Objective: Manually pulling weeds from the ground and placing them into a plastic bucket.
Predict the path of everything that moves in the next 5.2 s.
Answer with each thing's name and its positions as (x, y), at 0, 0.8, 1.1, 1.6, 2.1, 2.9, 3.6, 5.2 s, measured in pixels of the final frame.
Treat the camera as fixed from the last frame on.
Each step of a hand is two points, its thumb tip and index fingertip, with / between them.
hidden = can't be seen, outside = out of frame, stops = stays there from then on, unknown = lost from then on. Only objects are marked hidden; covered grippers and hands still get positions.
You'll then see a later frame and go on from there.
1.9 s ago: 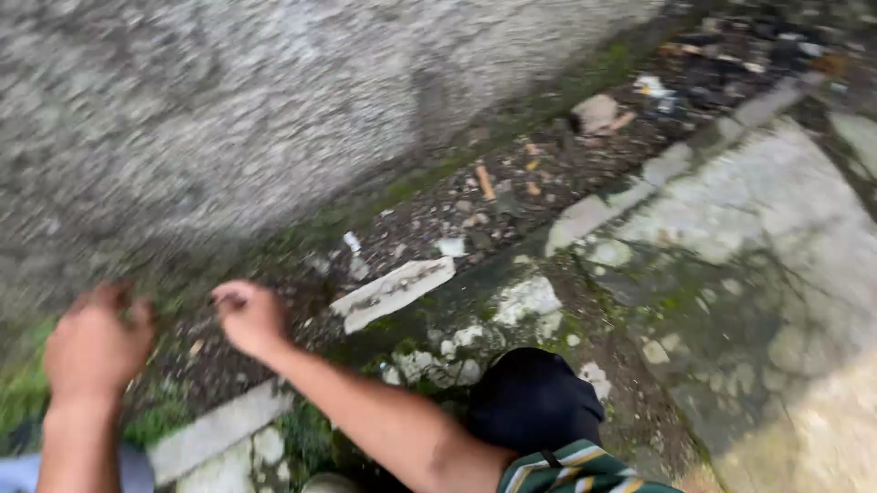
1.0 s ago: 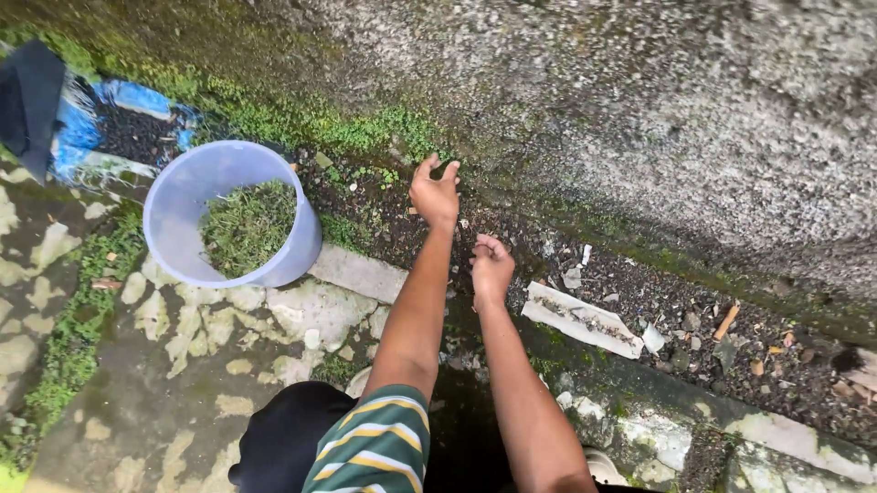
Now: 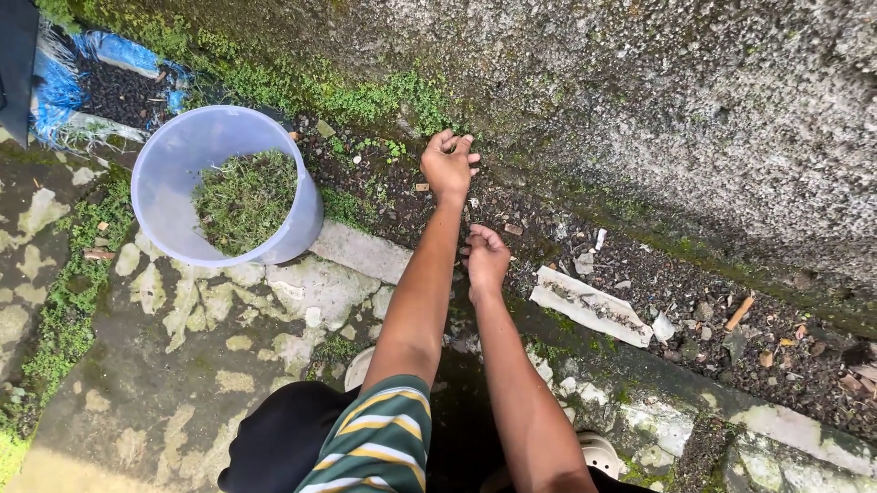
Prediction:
left hand: (469, 139)/(452, 134) (433, 133)/(426, 132) (439, 129)/(432, 126) (421, 126)/(421, 124) (431, 127)/(430, 120) (428, 104)/(425, 105) (452, 118)/(452, 115) (550, 184)/(562, 159)
right hand: (473, 238)/(470, 228) (474, 240)/(471, 232) (478, 242)/(475, 235) (479, 243)/(477, 235) (486, 248)/(483, 240) (484, 246)/(482, 238) (492, 250)/(489, 235) (657, 341)/(645, 336)

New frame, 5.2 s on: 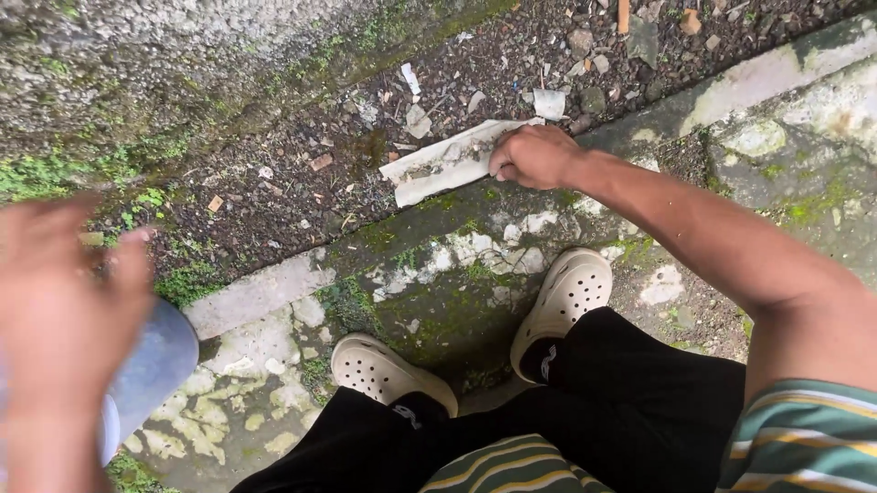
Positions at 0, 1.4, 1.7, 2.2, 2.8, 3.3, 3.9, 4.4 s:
small bunch of green weeds: hidden (522, 124) (525, 125) (518, 124) (503, 129) (469, 135) (416, 148) (332, 146)
left hand: (132, 230)/(98, 198) (521, 137)/(523, 140) (523, 138)/(523, 141) (516, 138)/(516, 142) (497, 138)/(497, 145) (466, 141)/(467, 147) (419, 156)/(424, 160) (329, 161)/(339, 152)
right hand: (503, 177)/(494, 178) (550, 107)/(537, 104) (688, 40)/(669, 38) (695, 60)/(674, 48) (642, 66)/(623, 73) (513, 58)/(505, 35) (467, 74)/(463, 58) (478, 58)/(474, 60)

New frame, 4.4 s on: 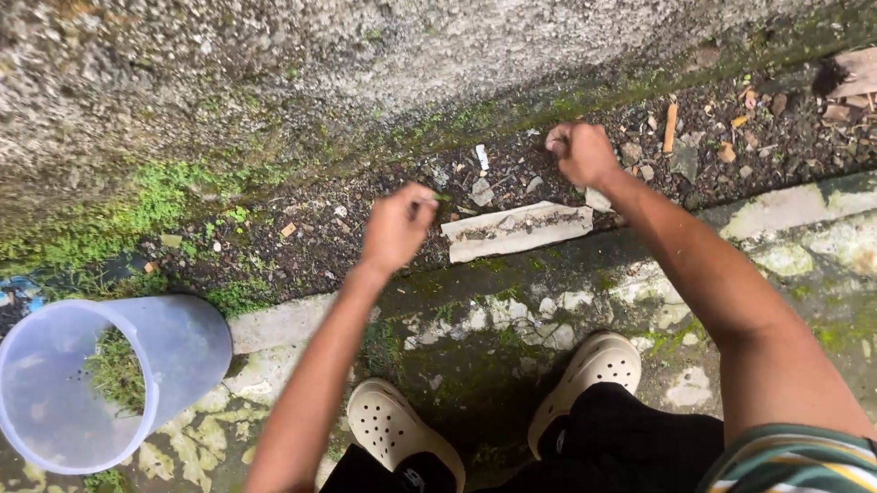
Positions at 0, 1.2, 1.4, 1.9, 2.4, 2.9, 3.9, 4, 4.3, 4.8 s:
small bunch of green weeds: (436, 199) (106, 290) (107, 292) (118, 286) (160, 275) (121, 279) hidden hidden hidden hidden
left hand: (431, 210)/(440, 204) (113, 293)/(103, 295) (113, 295)/(100, 299) (128, 289)/(122, 289) (165, 278)/(165, 281) (122, 283)/(120, 290) (30, 416)/(2, 418) (37, 406)/(8, 410) (25, 405)/(20, 397) (72, 387)/(47, 388)
right hand: (551, 153)/(547, 153) (551, 196)/(545, 181) (566, 192)/(551, 193) (625, 118)/(610, 118) (560, 129)/(560, 126) (461, 176)/(454, 183) (47, 384)/(41, 363) unknown

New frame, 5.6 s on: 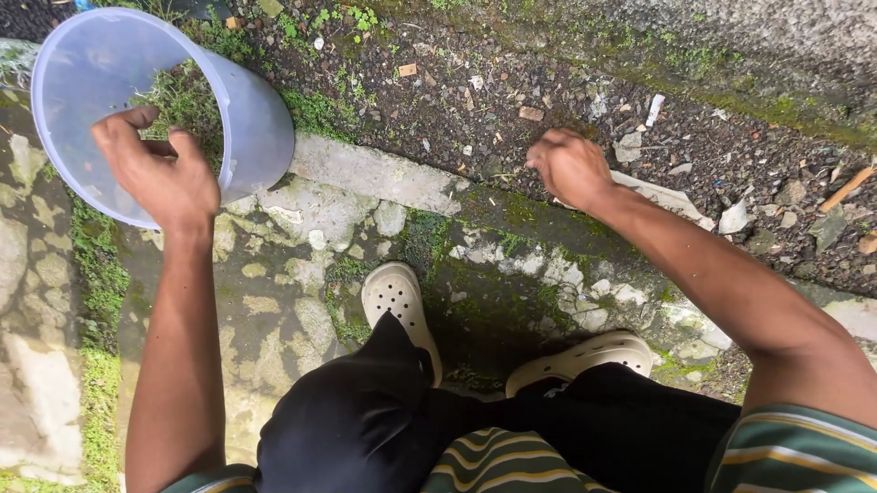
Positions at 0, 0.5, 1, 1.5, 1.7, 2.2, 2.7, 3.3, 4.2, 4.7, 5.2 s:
left hand: (170, 137)/(156, 122) (169, 136)/(158, 125) (171, 136)/(158, 125) (172, 135)/(158, 125) (174, 136)/(160, 127) (173, 134)/(158, 123) (172, 137)/(158, 125) (171, 135)/(154, 126) (169, 135)/(155, 127) (164, 132)/(153, 124) (65, 149)/(40, 136)
right hand: (552, 155)/(535, 166) (540, 164)/(533, 162) (559, 160)/(545, 168) (567, 180)/(551, 191) (567, 175)/(555, 184) (564, 175)/(547, 178) (546, 166)/(535, 161) (523, 143)/(517, 138) (535, 165)/(514, 165) (456, 122)/(450, 116) (124, 136)/(135, 150)

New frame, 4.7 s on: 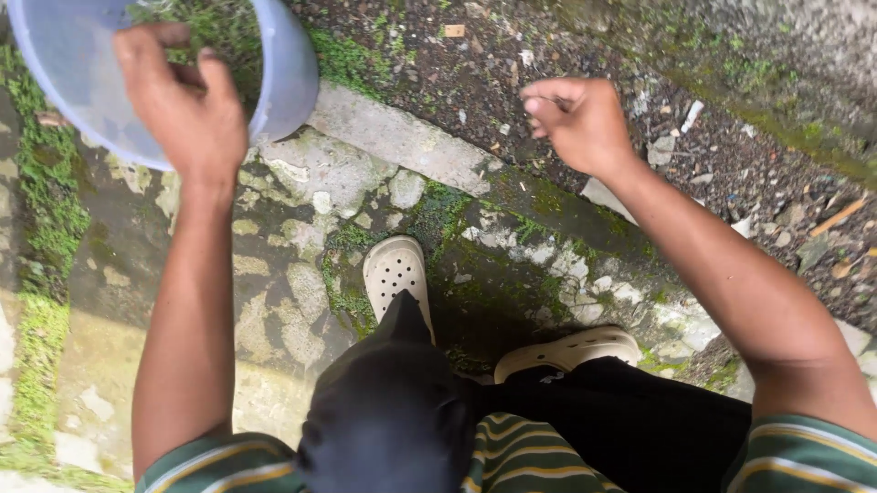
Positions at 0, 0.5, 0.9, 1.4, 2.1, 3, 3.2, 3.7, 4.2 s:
left hand: (201, 53)/(191, 40) (84, 52)/(54, 28) (140, 42)/(136, 18) (327, 17)/outside (598, 300)/(597, 291) (606, 289)/(604, 279) (618, 287)/(612, 278) (613, 283)/(607, 273) (612, 279)/(608, 283)
right hand: (528, 101)/(521, 93) (149, 48)/(161, 68) (391, 93)/(390, 96) (670, 265)/(663, 263) (633, 307)/(638, 301) (643, 294)/(650, 296) (636, 287)/(640, 289) (637, 291)/(635, 289) (636, 300)/(637, 294)

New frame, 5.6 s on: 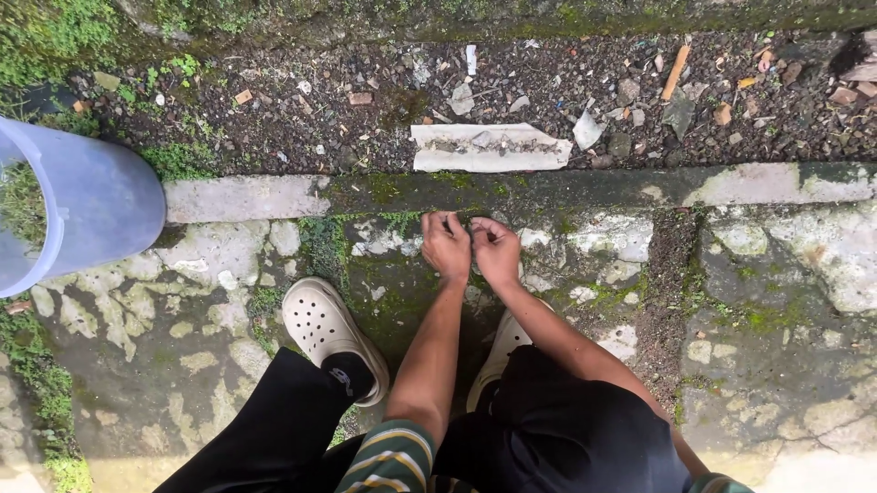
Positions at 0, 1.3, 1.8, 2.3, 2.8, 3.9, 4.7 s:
left hand: (451, 217)/(450, 220) (375, 219)/(376, 217) (373, 214)/(371, 213) (380, 219)/(384, 219) (378, 215)/(369, 214) (401, 220)/(399, 216) (401, 218)/(396, 216)
right hand: (477, 227)/(472, 220) (422, 221)/(425, 217) (418, 225)/(417, 221) (421, 225)/(419, 221) (421, 223)/(419, 219) (423, 225)/(419, 220) (420, 238)/(415, 233)

